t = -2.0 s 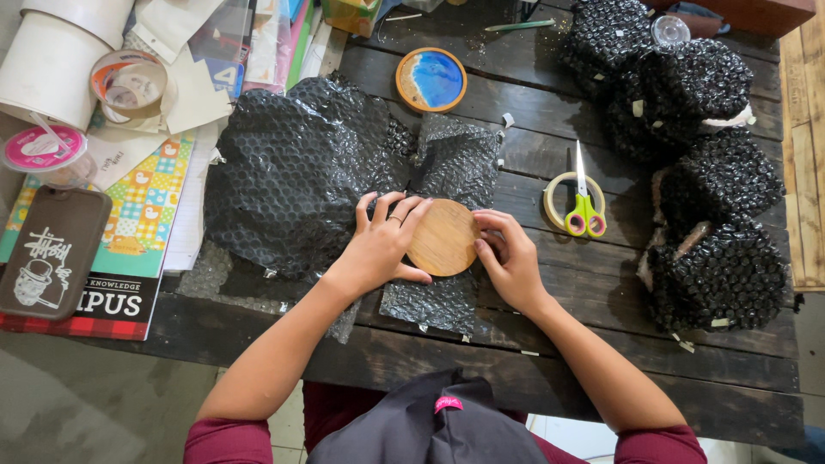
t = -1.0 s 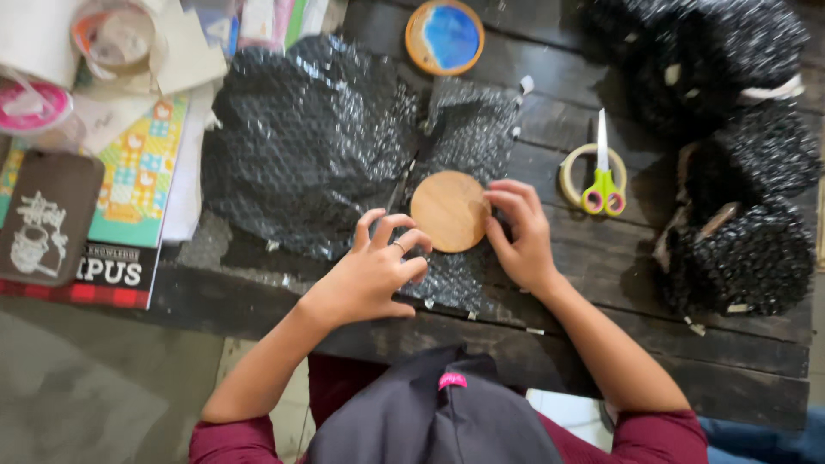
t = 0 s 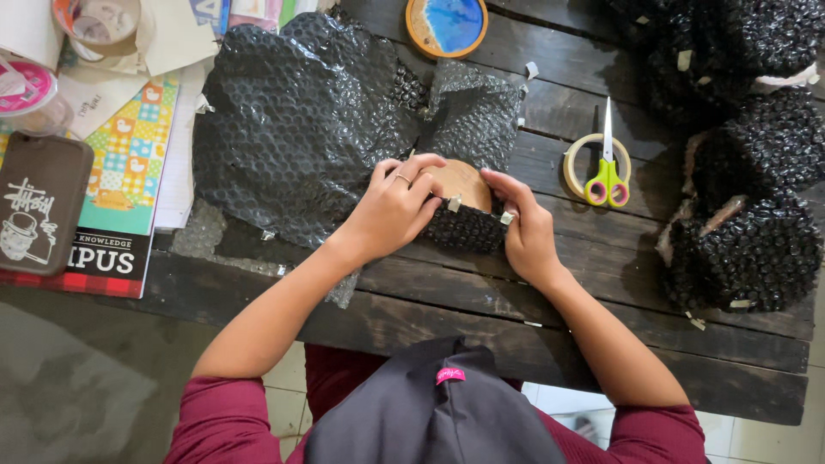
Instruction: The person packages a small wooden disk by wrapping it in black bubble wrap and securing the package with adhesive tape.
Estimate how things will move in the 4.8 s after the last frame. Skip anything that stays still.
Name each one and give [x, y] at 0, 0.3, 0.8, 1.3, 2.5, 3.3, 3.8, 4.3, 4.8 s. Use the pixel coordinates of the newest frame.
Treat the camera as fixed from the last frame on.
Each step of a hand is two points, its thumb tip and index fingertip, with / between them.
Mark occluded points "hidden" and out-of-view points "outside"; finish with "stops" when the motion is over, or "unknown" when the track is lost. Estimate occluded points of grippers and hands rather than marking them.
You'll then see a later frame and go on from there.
small black bubble wrap sheet: [464, 174] [462, 175] [463, 171] [451, 210] [440, 216] [444, 207] [470, 201] [496, 202] [491, 201]
left hand: [440, 196]/[431, 193] [440, 203]/[436, 201] [442, 210]/[440, 206] [433, 246]/[431, 242] [403, 275]/[396, 265] [412, 261]/[408, 253] [458, 247]/[459, 247] [457, 259]/[450, 257] [458, 238]/[461, 234]
right hand: [516, 199]/[491, 172] [507, 188]/[495, 167] [506, 125]/[519, 123] [470, 238]/[477, 235] [459, 273]/[441, 241] [449, 261]/[428, 248] [487, 244]/[461, 235] [484, 240]/[487, 213] [483, 226]/[482, 227]

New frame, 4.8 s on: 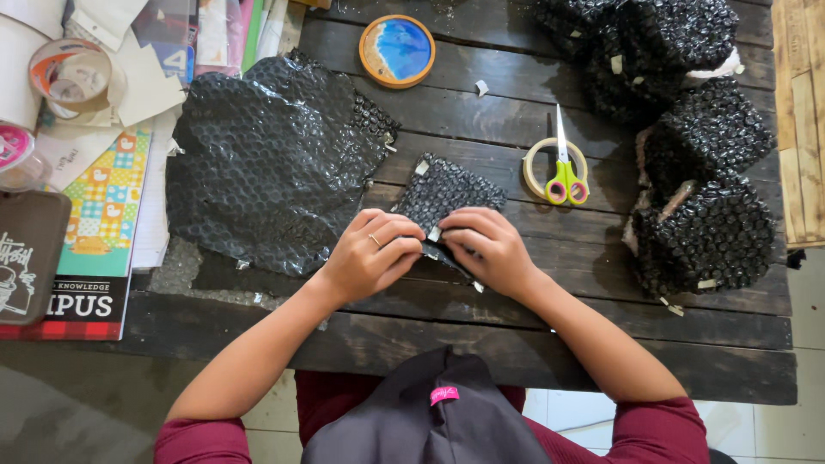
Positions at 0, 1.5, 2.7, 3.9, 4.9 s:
left hand: [420, 251]/[423, 247] [410, 267]/[410, 273] [433, 208]/[432, 207] [435, 202]/[423, 199] [449, 238]/[447, 211]
right hand: [445, 239]/[444, 239] [438, 257]/[427, 249] [472, 231]/[471, 214] [482, 219]/[488, 220] [485, 220]/[492, 212]

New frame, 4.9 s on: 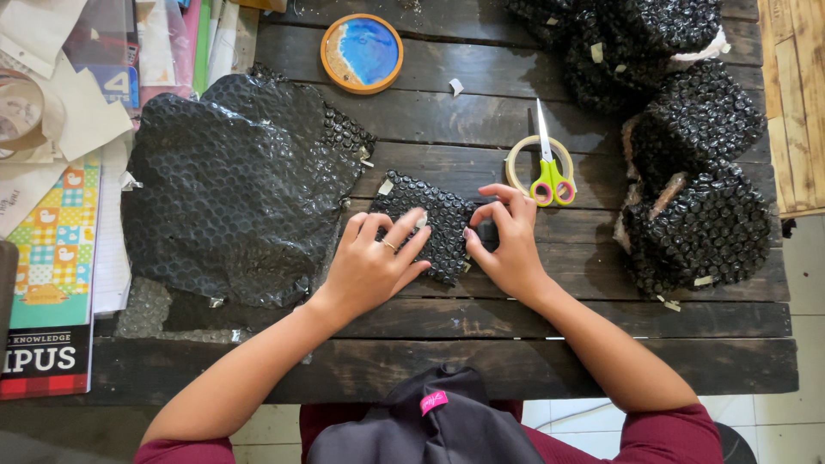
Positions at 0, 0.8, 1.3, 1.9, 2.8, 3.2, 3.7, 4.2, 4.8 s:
left hand: [430, 259]/[425, 229] [432, 272]/[426, 225] [432, 270]/[427, 226] [436, 271]/[427, 231] [436, 278]/[415, 243] [384, 204]/[380, 181] [381, 204]/[374, 183] [381, 207]/[373, 189] [382, 202]/[371, 200]
right hand: [467, 232]/[474, 224] [475, 229]/[479, 231] [468, 228]/[479, 231] [468, 224]/[501, 223] [427, 263]/[422, 220] [436, 259]/[423, 220] [395, 199]/[394, 196] [394, 192]/[394, 192] [406, 173]/[407, 175]

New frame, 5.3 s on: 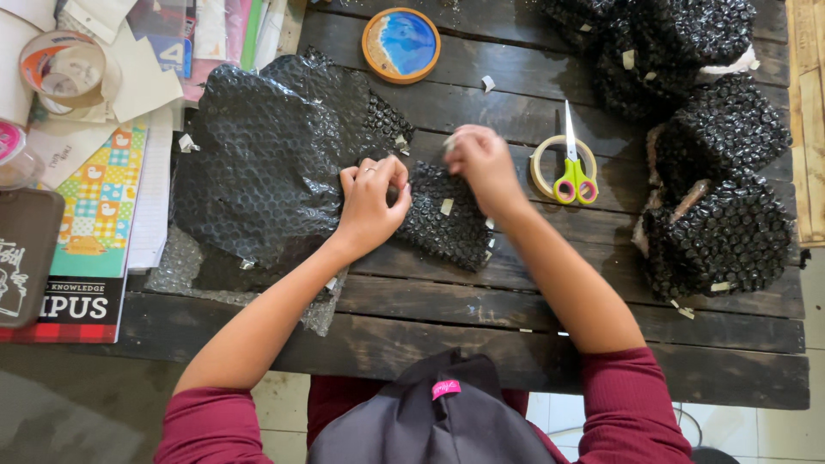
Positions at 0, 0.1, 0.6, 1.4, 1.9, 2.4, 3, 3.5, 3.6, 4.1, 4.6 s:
green-handled scissors: [572, 164] [572, 164] [572, 164] [572, 164] [572, 164] [572, 164] [572, 164] [571, 163] [575, 163] [565, 166] [544, 176]
small white tape scrap: [449, 144] [458, 141] [432, 181] [420, 195] stops
left hand: [409, 190]/[399, 189] [407, 194]/[400, 189] [412, 198]/[403, 166] [411, 193]/[400, 176] [412, 194]/[401, 175] [411, 194]/[402, 175] [411, 196]/[402, 176] [410, 191]/[406, 178] [414, 188]/[416, 179] [498, 218]/[501, 222] [487, 214]/[497, 209]
right hand: [459, 137]/[454, 136] [468, 140]/[463, 138] [439, 183]/[439, 183] [429, 188]/[433, 190] [421, 196]/[431, 197] [414, 215]/[425, 203] [411, 224]/[425, 205] [561, 193]/[590, 156] [568, 190]/[597, 162] [572, 201]/[594, 165] [557, 204]/[579, 167]

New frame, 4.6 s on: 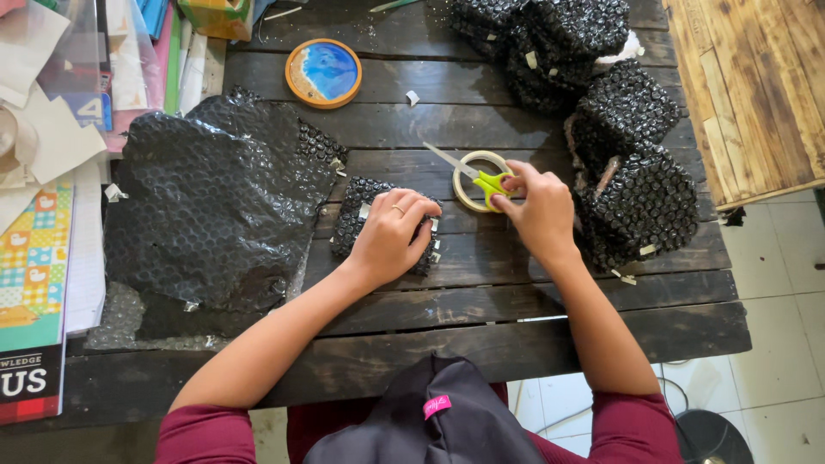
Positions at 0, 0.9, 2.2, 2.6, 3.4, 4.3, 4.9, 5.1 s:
green-handled scissors: [481, 178] [492, 205] [536, 189] [548, 182] [453, 249] [455, 238] [451, 238] [471, 241]
thin cream tape roll: [483, 180] [484, 182] [459, 204] [463, 199] [455, 174] [471, 189] [472, 189] [466, 192]
left hand: [427, 219]/[435, 213] [427, 217]/[434, 205] [421, 196]/[422, 202] [420, 195]/[423, 199] [409, 184]/[410, 184] [427, 200]/[428, 200] [424, 199]/[427, 201] [418, 196]/[420, 198]
right hand: [496, 201]/[507, 164] [472, 211]/[491, 187] [485, 215]/[508, 189] [497, 197]/[520, 175] [461, 281]/[431, 275] [445, 273]/[439, 268] [447, 271]/[431, 265] [452, 285]/[438, 247]

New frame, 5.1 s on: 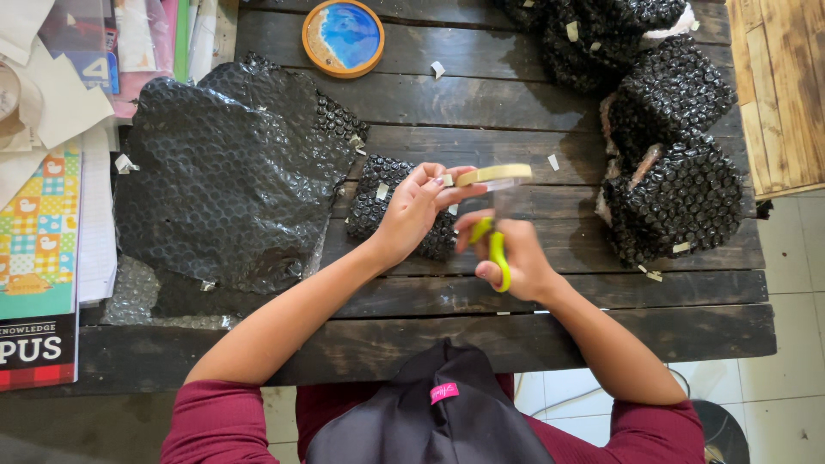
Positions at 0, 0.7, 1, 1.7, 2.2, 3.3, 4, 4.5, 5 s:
round wooden disk: hidden hidden hidden hidden hidden hidden [443, 215] [422, 190] [427, 201]
small black bubble wrap sheet: [402, 208] [402, 208] [402, 208] [402, 208] [402, 208] [405, 208] [430, 204] [417, 207] [424, 211]
green-handled scissors: [496, 229] [529, 193] [547, 176] [512, 170] stops
thin cream tape roll: [494, 177] [519, 159] stops
small white tape scrap: [382, 191] [382, 191] [382, 191] [382, 191] [382, 191] [382, 191] [405, 178] hidden hidden
short cream tape strip: [446, 180] [455, 187] [447, 204] [427, 206] [438, 213] [456, 194] [486, 211] [478, 232] [482, 237]
left hand: [441, 177]/[442, 179] [449, 190]/[446, 193] [445, 209]/[441, 206] [421, 208]/[415, 195] [429, 215]/[423, 196] [407, 234]/[422, 224] [411, 222]/[414, 199] [396, 214]/[351, 200] [405, 219]/[371, 207]
right hand: [473, 275]/[458, 233] [509, 194]/[519, 165] [524, 189]/[553, 183] [510, 185]/[529, 167] [446, 224]/[448, 218] [461, 197]/[465, 196] [491, 220]/[492, 222] [482, 239]/[485, 236] [483, 246]/[488, 242]

